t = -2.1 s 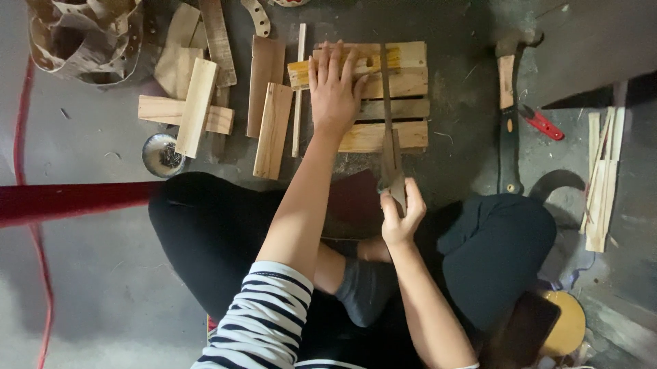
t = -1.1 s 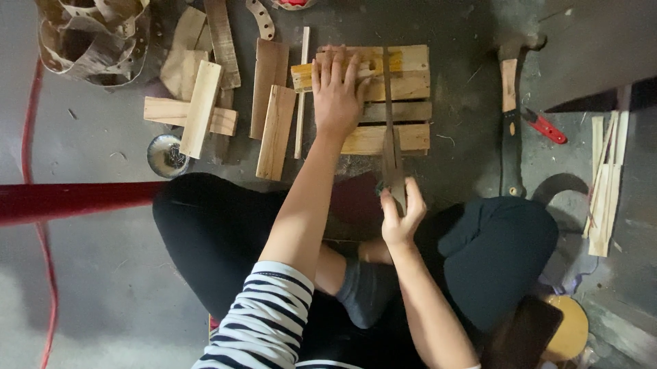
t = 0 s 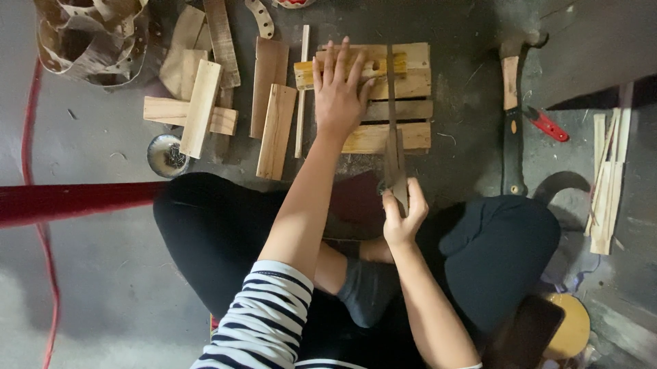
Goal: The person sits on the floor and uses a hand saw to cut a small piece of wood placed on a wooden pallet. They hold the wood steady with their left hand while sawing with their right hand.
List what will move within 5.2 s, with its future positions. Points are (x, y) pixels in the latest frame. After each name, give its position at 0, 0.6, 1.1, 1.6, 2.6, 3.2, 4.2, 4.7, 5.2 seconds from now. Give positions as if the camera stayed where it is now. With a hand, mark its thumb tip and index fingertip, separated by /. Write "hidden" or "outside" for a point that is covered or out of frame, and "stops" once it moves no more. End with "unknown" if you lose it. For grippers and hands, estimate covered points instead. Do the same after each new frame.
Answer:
right hand: (388, 193)/(396, 201) (375, 195)/(385, 198) (379, 192)/(384, 202) (390, 190)/(391, 202) (381, 184)/(386, 194) (380, 185)/(385, 194) (382, 188)/(386, 194) (381, 182)/(386, 193) (384, 187)/(389, 199)

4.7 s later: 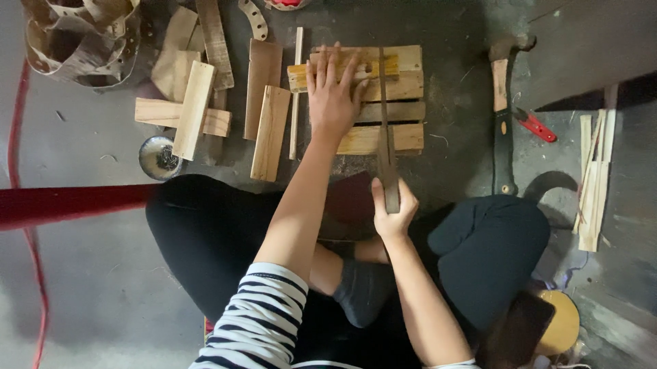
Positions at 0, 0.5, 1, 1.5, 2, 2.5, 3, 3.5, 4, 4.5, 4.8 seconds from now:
right hand: (376, 182)/(381, 192) (380, 187)/(385, 199) (378, 186)/(383, 196) (381, 193)/(384, 205) (382, 195)/(384, 204) (378, 185)/(382, 195) stops

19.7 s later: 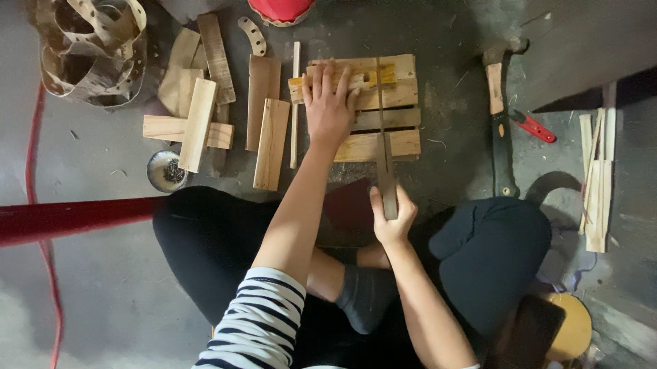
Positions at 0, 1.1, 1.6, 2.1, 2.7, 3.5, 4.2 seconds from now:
hand saw with wooden handle: (384, 144) (384, 140) (384, 136) (384, 136) (384, 139) (390, 125) (385, 140)
right hand: (374, 190)/(378, 197) (375, 184)/(381, 194) (375, 179)/(380, 188) (375, 179)/(380, 186) (374, 185)/(379, 193) (389, 185)/(393, 196) (377, 185)/(383, 195)

